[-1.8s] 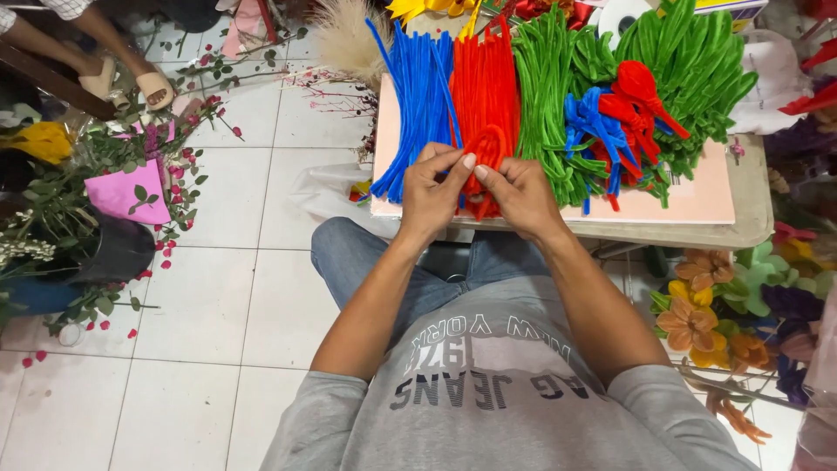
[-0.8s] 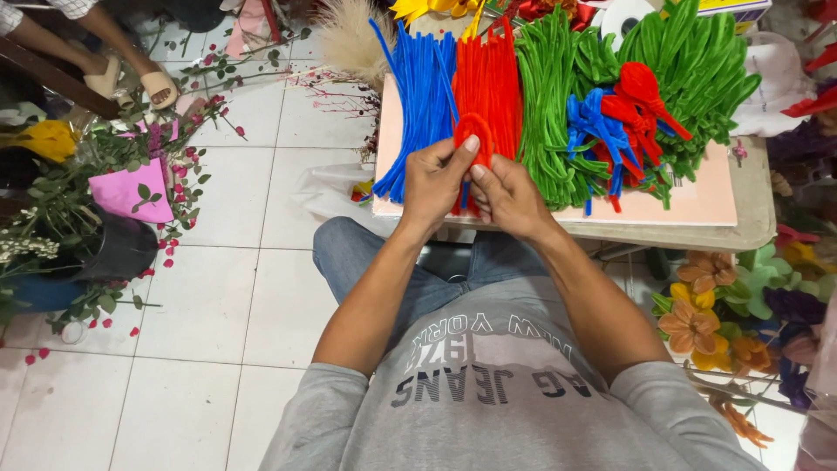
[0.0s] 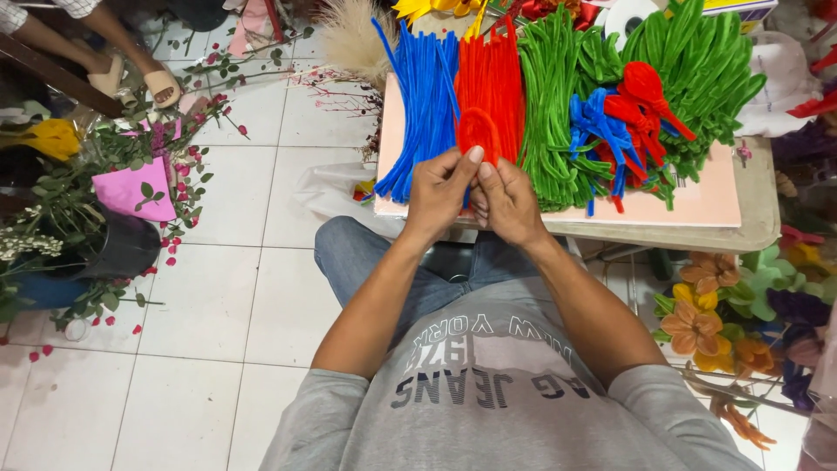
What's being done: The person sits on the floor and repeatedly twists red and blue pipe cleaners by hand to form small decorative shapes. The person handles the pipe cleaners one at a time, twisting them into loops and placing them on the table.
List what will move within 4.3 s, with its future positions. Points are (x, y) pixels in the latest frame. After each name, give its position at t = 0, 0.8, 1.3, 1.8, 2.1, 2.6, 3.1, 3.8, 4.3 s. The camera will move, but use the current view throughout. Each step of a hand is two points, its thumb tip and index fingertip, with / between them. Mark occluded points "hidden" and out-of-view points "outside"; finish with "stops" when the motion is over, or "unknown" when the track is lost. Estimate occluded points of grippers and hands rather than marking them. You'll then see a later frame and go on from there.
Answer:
red pipe cleaner petal: (477, 137) (475, 147) (474, 145) (476, 148) (470, 156) (476, 155) (468, 143) (467, 171) (475, 176)
left hand: (480, 152)/(478, 181) (475, 155)/(479, 172) (472, 161)/(481, 174) (476, 142)/(476, 166) (461, 125)/(461, 147) (465, 126)/(468, 146) (474, 145)/(467, 151) (455, 126)/(453, 157) (483, 143)/(473, 162)
right hand: (484, 164)/(470, 186) (491, 158)/(486, 156) (481, 173)/(467, 172) (485, 171)/(475, 192) (480, 179)/(471, 199) (484, 179)/(473, 201) (475, 176)/(470, 190) (474, 193)/(465, 216) (462, 192)/(457, 217)

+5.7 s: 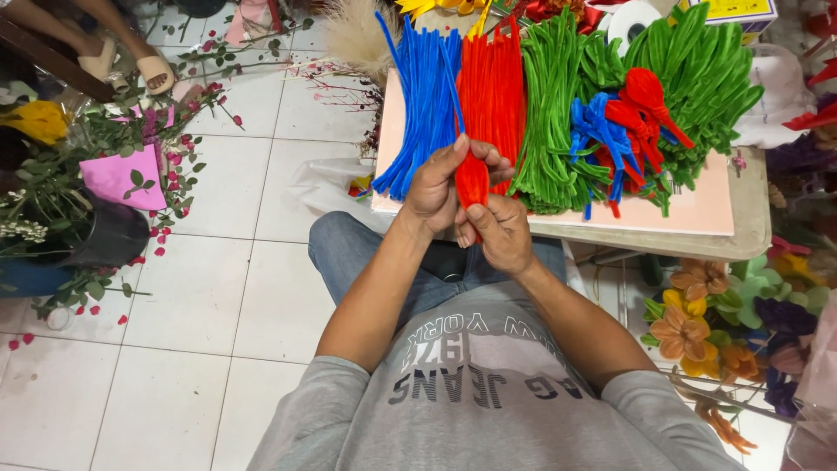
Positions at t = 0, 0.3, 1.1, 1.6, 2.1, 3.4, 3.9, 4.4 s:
red pipe cleaner petal: (472, 181) (473, 176) (474, 170) hidden hidden (487, 165) (477, 160) (483, 179)
left hand: (462, 138)/(485, 155) (465, 134)/(486, 149) (469, 133)/(472, 163) (506, 201)/(523, 176) (503, 198)/(504, 191) (486, 165)/(487, 161) (470, 154)/(471, 148) (480, 189)/(479, 180)
right hand: (471, 205)/(455, 221) (471, 201)/(457, 220) (481, 192)/(470, 216) (499, 190)/(515, 220) (501, 195)/(506, 213) (506, 169)/(498, 172) (476, 163)/(478, 160) (487, 166)/(488, 177)

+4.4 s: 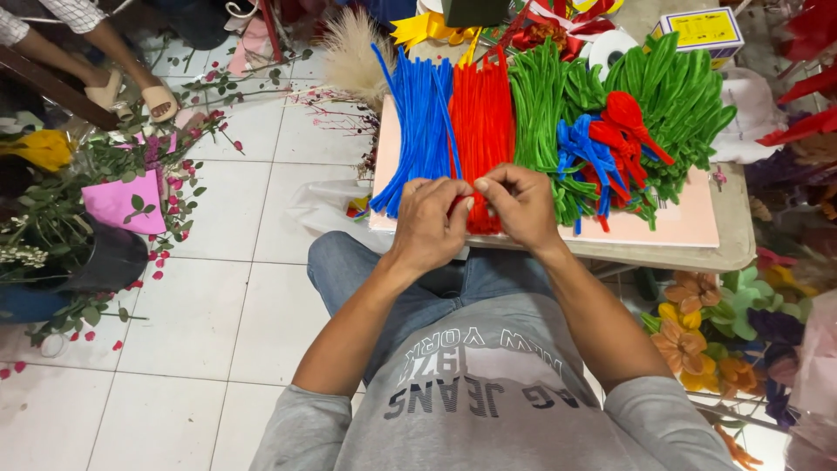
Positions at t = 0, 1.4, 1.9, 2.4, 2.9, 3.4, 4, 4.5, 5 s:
red pipe cleaner petal: (475, 194) (496, 165) (485, 157) (495, 180) (490, 195) (489, 201) (486, 207) (494, 207) (499, 210)
left hand: (472, 203)/(471, 194) (487, 177)/(494, 181) (481, 175)/(490, 180) (492, 206)/(493, 206) (486, 191)/(486, 194) (482, 203)/(483, 202) (478, 213)/(475, 199) (486, 206)/(482, 200) (498, 232)/(497, 227)
right hand: (478, 181)/(480, 192) (469, 209)/(475, 219) (501, 199)/(491, 177) (508, 178)/(500, 184) (495, 191)/(493, 193) (499, 187)/(499, 186) (486, 188)/(488, 188) (498, 182)/(498, 190) (512, 179)/(511, 198)

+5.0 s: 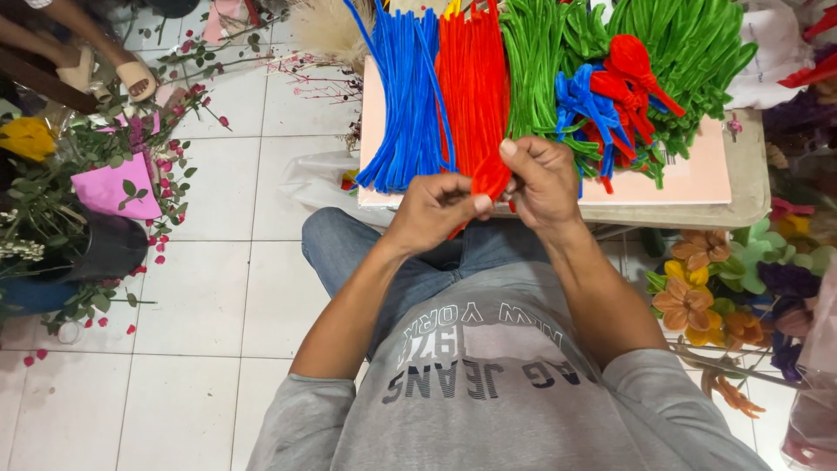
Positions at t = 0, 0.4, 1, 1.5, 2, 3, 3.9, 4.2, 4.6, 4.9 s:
red pipe cleaner petal: (492, 177) (493, 182) (477, 173) (476, 167) (489, 148) (472, 168) (472, 165) (470, 156) (464, 165) (463, 169)
left hand: (490, 202)/(489, 196) (489, 213)/(488, 207) (472, 178)/(469, 161) (476, 149)/(471, 149) (477, 156)/(473, 126) (469, 139)/(470, 141) (466, 131)/(468, 147) (489, 164)/(477, 147) (464, 128)/(459, 155) (461, 139)/(458, 154)
right hand: (505, 142)/(504, 162) (506, 145)/(509, 166) (477, 179)/(476, 171) (474, 181)/(476, 171) (477, 160)/(483, 160) (475, 173)/(481, 170) (479, 174)/(476, 176) (468, 183)/(466, 180) (455, 193)/(459, 185) (459, 187)/(459, 190)

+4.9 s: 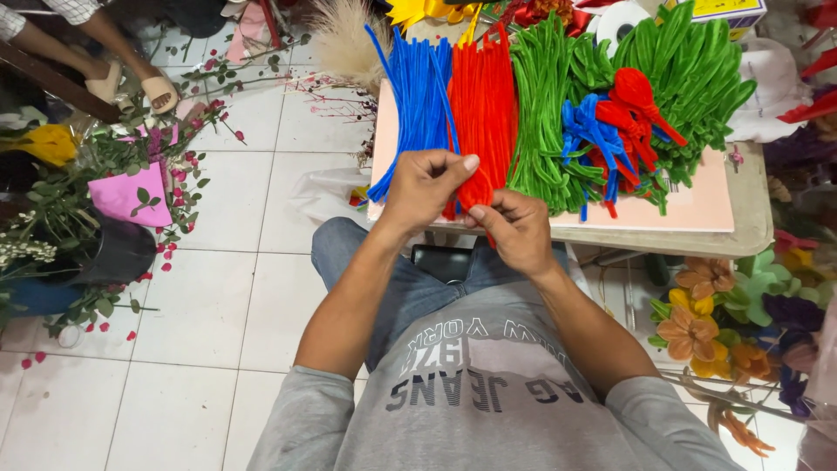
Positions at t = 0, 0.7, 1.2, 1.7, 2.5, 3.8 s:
red pipe cleaner petal: (475, 188) (476, 186) (473, 197) (471, 179) (469, 162) (484, 176)
left hand: (474, 161)/(470, 175) (465, 146)/(491, 156) (469, 164)/(494, 182) (461, 135)/(482, 145) (486, 165)/(496, 173) (484, 145)/(493, 152)
right hand: (470, 206)/(469, 209) (467, 209)/(465, 222) (460, 218)/(460, 234) (465, 212)/(461, 211) (474, 201)/(470, 211) (484, 189)/(474, 196)

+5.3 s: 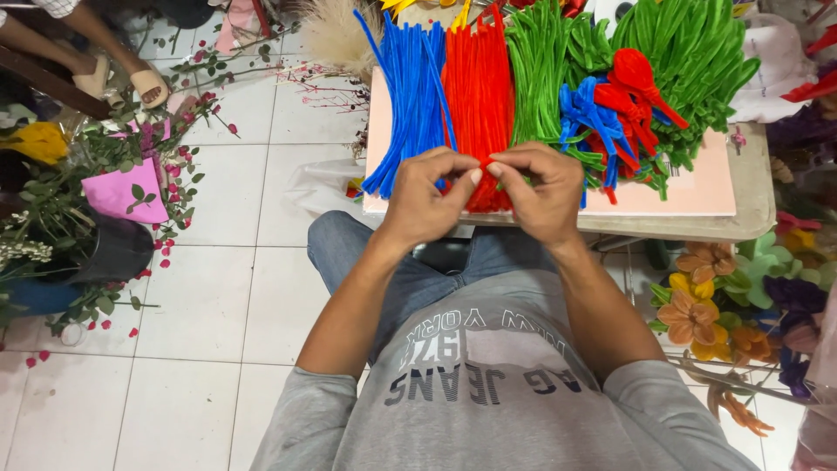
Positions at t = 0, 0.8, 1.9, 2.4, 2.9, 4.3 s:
left hand: (477, 176)/(483, 171) (471, 170)/(468, 167) (487, 176)/(480, 168) (488, 176)/(484, 177) (485, 177)/(484, 178) (446, 154)/(464, 142)
right hand: (488, 164)/(490, 159) (487, 165)/(487, 156) (490, 161)/(494, 160) (492, 168)/(490, 170) (497, 155)/(490, 163) (477, 177)/(469, 204)

